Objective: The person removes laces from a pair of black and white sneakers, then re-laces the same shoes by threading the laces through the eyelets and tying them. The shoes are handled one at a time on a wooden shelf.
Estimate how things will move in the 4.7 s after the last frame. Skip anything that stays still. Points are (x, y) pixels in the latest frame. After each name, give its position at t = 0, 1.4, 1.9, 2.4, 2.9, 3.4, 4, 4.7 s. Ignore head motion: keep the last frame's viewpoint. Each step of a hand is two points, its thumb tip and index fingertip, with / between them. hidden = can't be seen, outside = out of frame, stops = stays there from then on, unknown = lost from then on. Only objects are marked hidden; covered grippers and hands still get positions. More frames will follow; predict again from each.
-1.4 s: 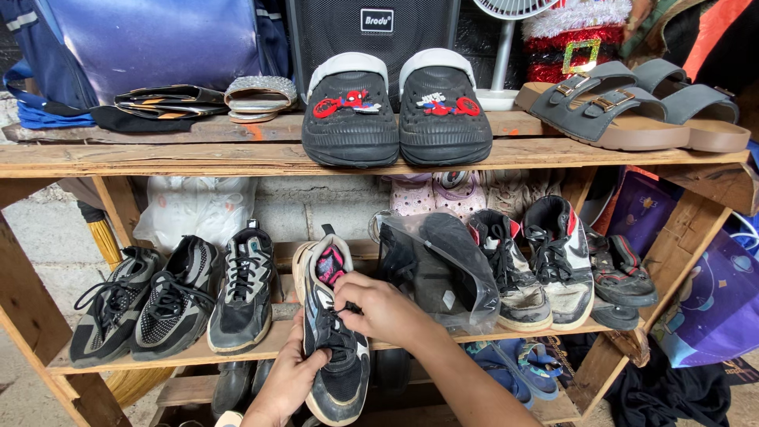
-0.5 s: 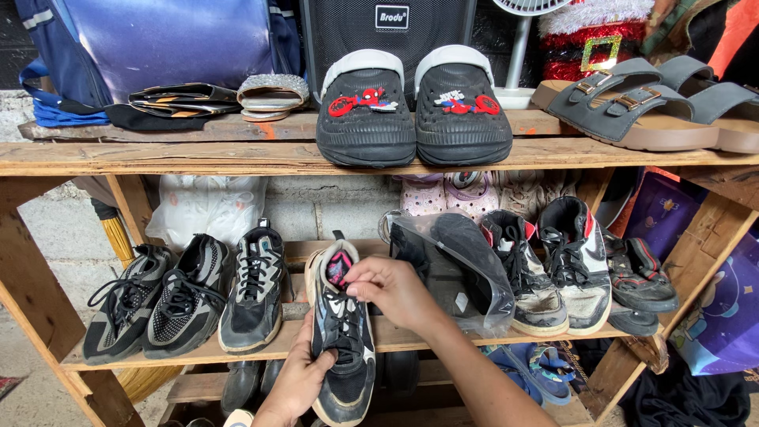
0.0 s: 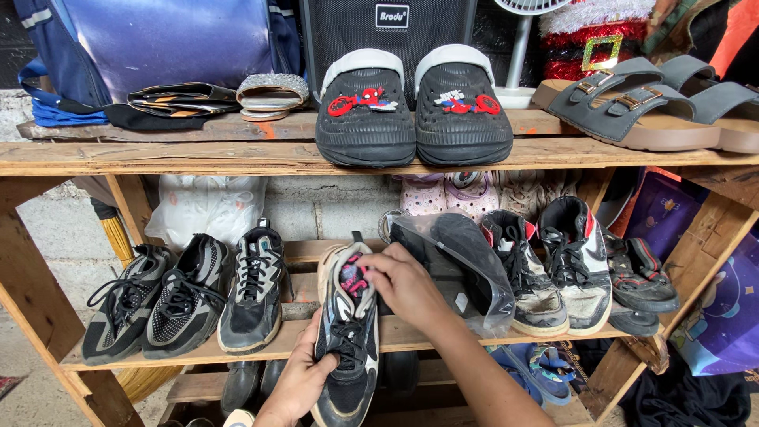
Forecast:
black and white sneaker: (346, 337) (360, 354) (352, 346) (344, 343) stops
black shoelace: (349, 333) (360, 348) (350, 335) (341, 330) (337, 331) (338, 318) (338, 327) (336, 324)
left hand: (335, 357)/(325, 309) (342, 369)/(346, 322) (332, 364)/(336, 318) (341, 325)/(328, 306) (325, 315)/(331, 319) (313, 316)/(320, 323) (312, 319)/(324, 321) (328, 320)/(329, 307)
right hand: (368, 281)/(360, 265) (377, 361)/(363, 329) (359, 300)/(360, 296) (346, 310)/(347, 313) (349, 302)/(346, 307) (380, 271)/(372, 279) (348, 308)/(340, 296) (338, 301)/(333, 299)

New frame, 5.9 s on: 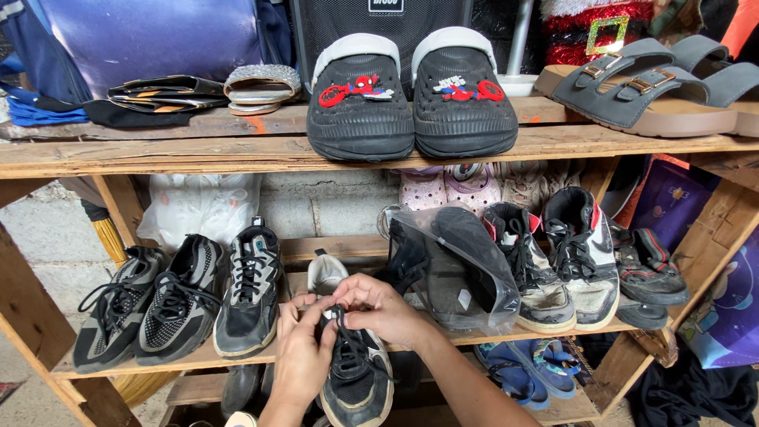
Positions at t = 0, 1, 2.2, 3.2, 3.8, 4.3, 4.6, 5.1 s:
black and white sneaker: (347, 344) (347, 340) (353, 341) (353, 326) (358, 326) (353, 324) (345, 331) (358, 325)
black shoelace: (344, 338) (344, 326) (355, 331) (360, 328) (369, 318) (363, 319) (350, 331) (352, 319)
left hand: (331, 328)/(330, 302) (225, 297)/(244, 312) (316, 324)/(316, 310) (320, 321)/(315, 317) (321, 324)/(313, 314) (318, 333)/(317, 323) (321, 313)/(324, 325) (281, 307)/(287, 305)
right hand: (348, 321)/(341, 299) (385, 258)/(386, 229) (370, 299)/(360, 295) (337, 311)/(336, 308) (379, 274)/(381, 263) (326, 316)/(342, 306) (336, 337)/(328, 332) (354, 288)/(365, 293)

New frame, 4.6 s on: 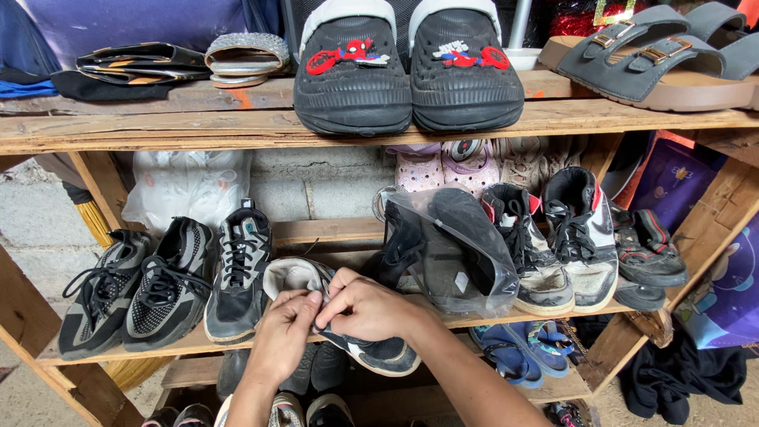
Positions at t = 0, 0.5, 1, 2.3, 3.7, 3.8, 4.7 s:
black and white sneaker: (338, 318) (352, 311) (355, 311) (351, 313) (359, 315) (362, 315) (355, 311)
black shoelace: (344, 318) (345, 305) (355, 307) (353, 314) (350, 309) (355, 315) (368, 297)
left hand: (313, 300)/(317, 312) (271, 294)/(278, 292) (275, 294)/(278, 295) (312, 316)/(313, 308) (159, 287)/(195, 307) (257, 291)/(275, 301) (321, 319)/(327, 308)
right hand: (329, 324)/(320, 319) (347, 274)/(359, 278) (353, 292)/(345, 284) (335, 303)/(335, 299) (361, 275)/(368, 269) (362, 286)/(360, 271) (394, 252)/(398, 236)

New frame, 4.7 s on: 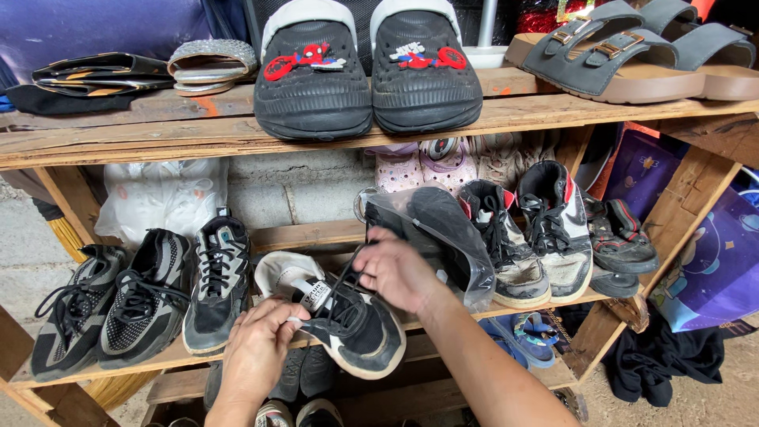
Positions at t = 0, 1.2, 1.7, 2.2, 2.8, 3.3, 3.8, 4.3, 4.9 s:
black shoelace: (344, 299) (345, 311) (336, 305) (334, 306) (325, 300) (324, 310) (345, 309) stops
left hand: (297, 323)/(303, 312) (330, 322)/(324, 315) (303, 301)/(305, 323) (313, 303)/(318, 318) (234, 297)/(250, 303) (201, 312)/(218, 324) (302, 316)/(307, 288) (316, 334)/(316, 318) (300, 338)/(301, 329)
right hand: (368, 253)/(372, 236) (340, 300)/(350, 290) (346, 289)/(353, 287) (345, 288)/(351, 285) (353, 287)/(355, 282) (351, 291)/(355, 287) (375, 287)/(361, 272) (355, 291)/(352, 290) (349, 284)/(343, 278)

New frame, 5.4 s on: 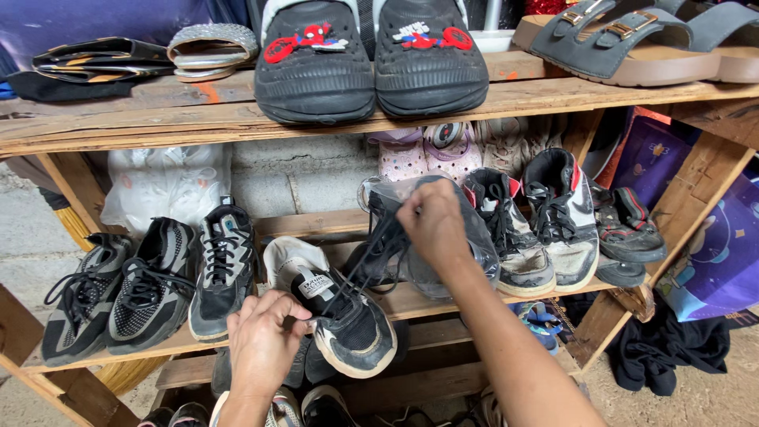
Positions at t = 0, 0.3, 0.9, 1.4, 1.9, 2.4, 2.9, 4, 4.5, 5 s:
black shoelace: (363, 276) (341, 309) (355, 290) (347, 304) (339, 311) (332, 312) (339, 313) (260, 284) (344, 307) (370, 280)
left hand: (305, 327)/(304, 318) (305, 326)/(305, 317) (306, 329)/(304, 315) (344, 325)/(327, 309) (319, 323)/(326, 317) (290, 303)/(300, 329) (342, 313)/(334, 306) (218, 275)/(224, 278) (311, 314)/(331, 293) (320, 313)/(329, 308)
right hand: (397, 208)/(406, 207) (328, 308)/(318, 303) (359, 261)/(351, 253) (344, 286)/(354, 285) (353, 280)/(363, 281) (351, 283)/(360, 282) (344, 286)/(353, 285) (348, 276)/(358, 283) (359, 281)/(351, 272) (396, 237)/(399, 238)

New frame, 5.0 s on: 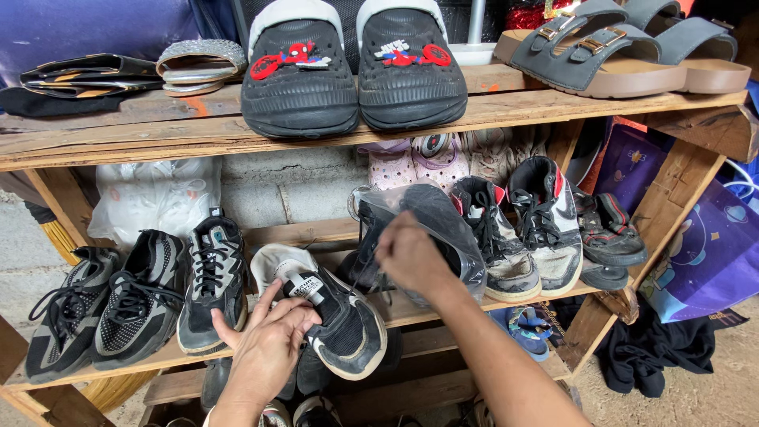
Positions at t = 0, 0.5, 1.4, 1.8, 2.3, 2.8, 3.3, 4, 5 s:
black and white sneaker: (321, 310) (323, 309) (320, 309) (322, 303) (317, 302) (321, 303) (319, 294) (311, 312) (405, 398)
black shoelace: (359, 288) (340, 312) (340, 316) (396, 261) (261, 309) (197, 319) (38, 384) (264, 326) (355, 393)
left hand: (309, 321)/(318, 317) (306, 339)/(324, 311) (300, 329)/(315, 313) (303, 325)/(318, 311) (292, 296)/(311, 306) (75, 324)/(118, 308) (50, 321)/(88, 312) (308, 310)/(301, 324) (386, 419)/(376, 393)
right hand: (384, 245)/(388, 246) (362, 304)/(353, 291) (354, 311)/(352, 302) (407, 216)/(412, 219) (281, 321)/(272, 293) (359, 244)/(364, 243) (309, 262)/(307, 239) (323, 279)/(323, 265) (414, 349)/(416, 321)

